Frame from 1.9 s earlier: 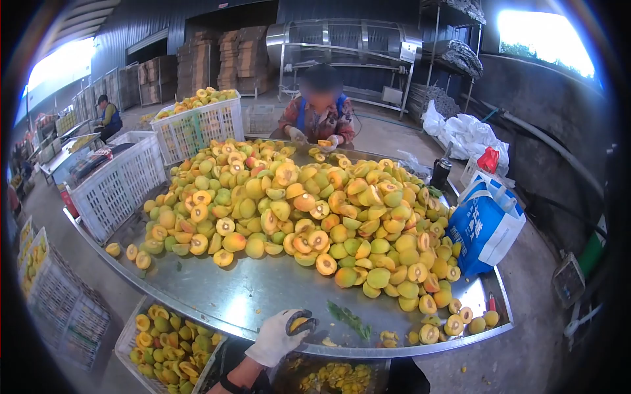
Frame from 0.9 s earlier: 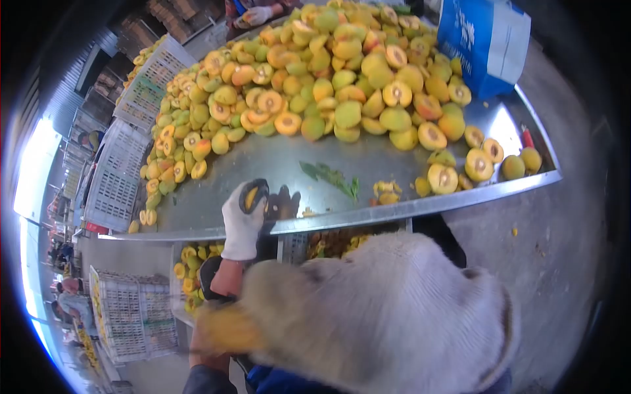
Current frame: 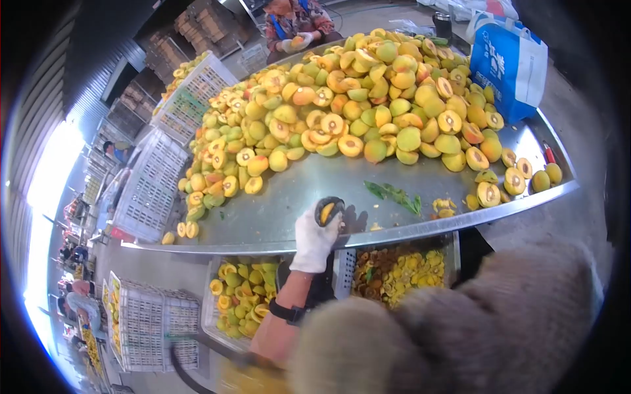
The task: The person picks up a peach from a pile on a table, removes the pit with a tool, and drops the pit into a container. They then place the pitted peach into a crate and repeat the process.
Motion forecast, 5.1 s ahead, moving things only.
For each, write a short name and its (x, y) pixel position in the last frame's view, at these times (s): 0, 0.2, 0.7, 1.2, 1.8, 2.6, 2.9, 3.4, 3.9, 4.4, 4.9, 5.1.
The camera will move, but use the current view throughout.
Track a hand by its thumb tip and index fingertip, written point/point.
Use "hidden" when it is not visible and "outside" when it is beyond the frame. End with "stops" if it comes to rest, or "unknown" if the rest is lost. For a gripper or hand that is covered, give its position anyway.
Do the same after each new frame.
metal pitting tool: (225, 362) (267, 356) (374, 318) (367, 284) (364, 294) (381, 291) (373, 290) (374, 304) (393, 292) (392, 286) (397, 287) (386, 279)
yellow peach half: (326, 212) (326, 212) (313, 237) (356, 277) (362, 280) (364, 271) (370, 272) (374, 275) hidden hidden hidden hidden
orange-yellow peach half: (319, 134) (319, 134) (319, 134) (319, 134) (319, 134) (319, 134) (319, 134) (319, 134) (319, 134) (319, 128) (309, 203) (329, 262)
left hand: (335, 216)/(332, 202) (334, 214)/(332, 202) (270, 222)/(319, 210) (347, 266)/(356, 259) (360, 275)/(369, 268) (330, 251)/(365, 250) (356, 265)/(367, 260) (342, 245)/(373, 246) (248, 244)/(241, 229) (326, 134)/(311, 122) (309, 203)/(301, 183) (324, 259)/(327, 238)
right hand: (356, 346)/(356, 305) (332, 354)/(334, 317) (373, 337)/(387, 303) (365, 303)/(375, 295) (358, 309)/(353, 318) (382, 306)/(377, 318) (371, 302)/(371, 305) (383, 310)/(376, 333) (392, 295)/(391, 301) (390, 291)/(389, 292) (389, 302)/(387, 299) (381, 295)/(376, 285)

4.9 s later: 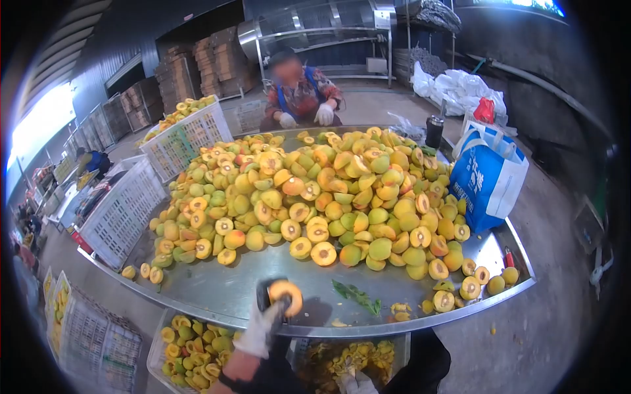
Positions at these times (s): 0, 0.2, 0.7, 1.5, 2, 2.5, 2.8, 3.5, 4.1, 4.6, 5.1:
metal pitting tool: (350, 370) (343, 366) (332, 371) (321, 368) (320, 366) (325, 364) (324, 369) (321, 377) (349, 368) (345, 369) (350, 366)
orange-yellow peach half: (285, 297) (295, 350) (302, 355) (309, 361) (314, 356) (321, 355) (323, 358) (328, 365) (215, 338) hidden hidden
red-tinged peach half: (323, 253) (323, 253) (323, 253) (323, 253) (323, 253) (323, 253) (323, 253) (323, 253) (323, 253) (328, 254) (310, 275)
left hand: (288, 302)/(282, 281) (296, 350)/(297, 330) (285, 348)/(299, 336) (295, 352)/(313, 346) (306, 356)/(313, 345) (310, 354)/(313, 341) (319, 352)/(326, 347) (311, 346)/(337, 354) (221, 343)/(214, 327) (325, 253)/(326, 233) (310, 277)/(308, 254)
right hand: (341, 382)/(339, 379) (338, 379)/(333, 370) (326, 384)/(327, 385) (316, 388)/(317, 376) (313, 380)/(316, 372) (320, 377)/(319, 369) (320, 381)/(318, 377) (327, 382)/outside (349, 373)/(342, 381) (341, 385)/(340, 372) (345, 378)/(346, 374)

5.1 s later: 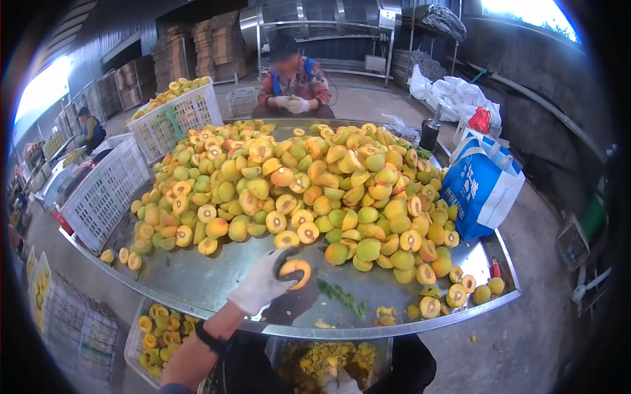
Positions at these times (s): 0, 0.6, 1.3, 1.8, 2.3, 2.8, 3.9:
metal pitting tool: (332, 368) (333, 374) (302, 371) (305, 377) (302, 381) (308, 384) (330, 369)
red-tinged peach half: (295, 273) (288, 357) (300, 358) (310, 362) (302, 367) (315, 371) hidden
yellow peach half: (286, 240) (286, 240) (286, 240) (286, 240) (286, 240) (286, 240) (291, 254)
left hand: (296, 276)/(294, 250) (264, 349)/(278, 340) (286, 354)/(295, 348) (305, 365)/(309, 352) (284, 348)/(304, 350) (297, 357)/(322, 358) (293, 260)/(282, 236)
right hand: (327, 381)/(328, 376) (331, 379)/(335, 376) (300, 380)/(302, 378) (304, 386)/outside (309, 387)/outside (314, 392)/outside (328, 376)/(326, 383)

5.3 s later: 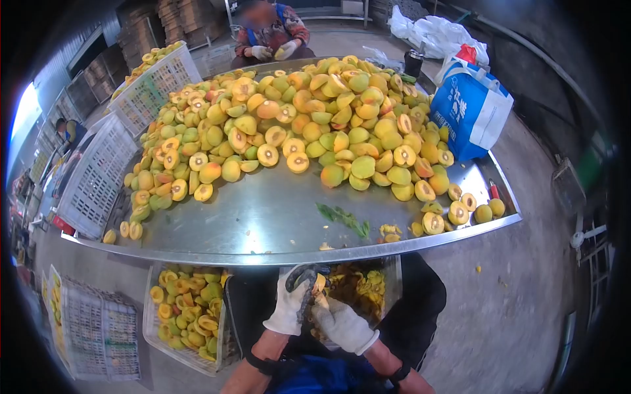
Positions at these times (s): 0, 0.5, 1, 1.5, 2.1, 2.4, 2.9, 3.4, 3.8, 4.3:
metal pitting tool: (319, 297) (320, 302) (320, 309) (322, 314) (347, 311) (347, 306) (340, 297) (344, 292) (347, 293) (321, 306)
yellow peach half: (317, 283) (322, 288) (329, 297) (332, 301) (303, 286) (198, 271) hidden hidden hidden hidden
yellow peach half: (231, 170) (231, 170) (231, 170) (231, 170) (231, 170) (231, 170) (235, 162) (293, 279) (325, 298) (309, 297)
left hand: (310, 280)/(316, 271) (312, 282)/(331, 275) (331, 296)/(338, 284) (331, 296)/(339, 284) (269, 260)/(299, 260) (209, 273)/(202, 257) (251, 173)/(248, 155) (297, 297)/(287, 263) (312, 306)/(312, 283) (301, 294)/(305, 282)
right hand: (317, 312)/(317, 307) (323, 312)/(319, 329) (327, 314)/(321, 333) (323, 321)/(319, 339) (337, 322)/(332, 328) (346, 313)/(342, 325) (338, 302)/(339, 311) (343, 298)/(336, 309) (338, 305)/(336, 312) (320, 323)/(321, 319)

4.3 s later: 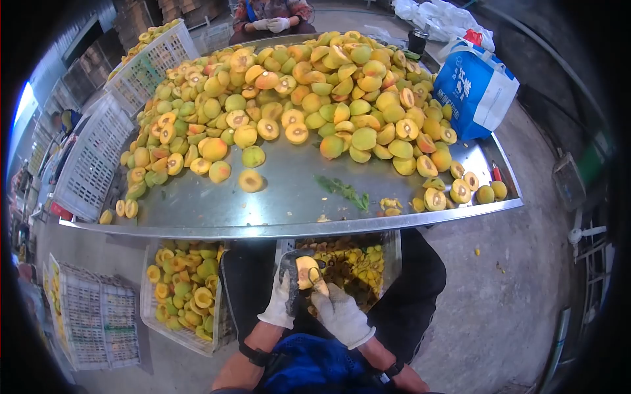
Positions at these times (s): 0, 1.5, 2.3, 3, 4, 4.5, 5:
metal pitting tool: (318, 282) (312, 294) (339, 279) (348, 271) (325, 281) (323, 283) (323, 287)
yellow-green peach half: (250, 180) (250, 180) (262, 162) (300, 266) (314, 267) (320, 267) (324, 267)
left hand: (298, 268)/(302, 256) (280, 250)/(314, 254) (262, 171)/(254, 150) (284, 261)/(295, 252) (301, 259)/(310, 254) (308, 263)/(315, 259) (318, 264)/(322, 255)
right hand: (318, 300)/(319, 295) (317, 306)/(313, 317) (341, 289)/(339, 299) (346, 286)/(339, 294) (324, 294)/(326, 290) (318, 294)/(316, 293) (317, 298)/(313, 307)

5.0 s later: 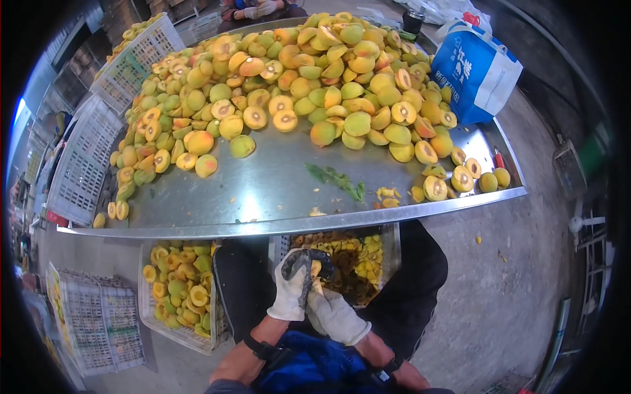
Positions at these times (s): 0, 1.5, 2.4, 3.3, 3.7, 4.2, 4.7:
metal pitting tool: (317, 286) (318, 286) (321, 292) (333, 269) (337, 271) (297, 270) (301, 278)
yellow-green peach half: (314, 268) (320, 275) (327, 276) hidden hidden hidden hidden
pink-blushed peach half: (206, 165) (206, 165) (206, 165) (206, 165) (209, 165) (284, 261) (297, 261)
left hand: (309, 263)/(314, 253) (323, 259)/(329, 260) (319, 261)/(329, 258) (178, 211)/(167, 191) (215, 174)/(211, 153) (265, 247)/(283, 237) (280, 247)/(294, 249)
right hand: (311, 298)/(307, 307) (316, 296)/(314, 313) (320, 301)/(318, 319) (336, 277)/(333, 288) (336, 282)/(333, 290) (294, 289)/(297, 280) (299, 291)/(297, 284)

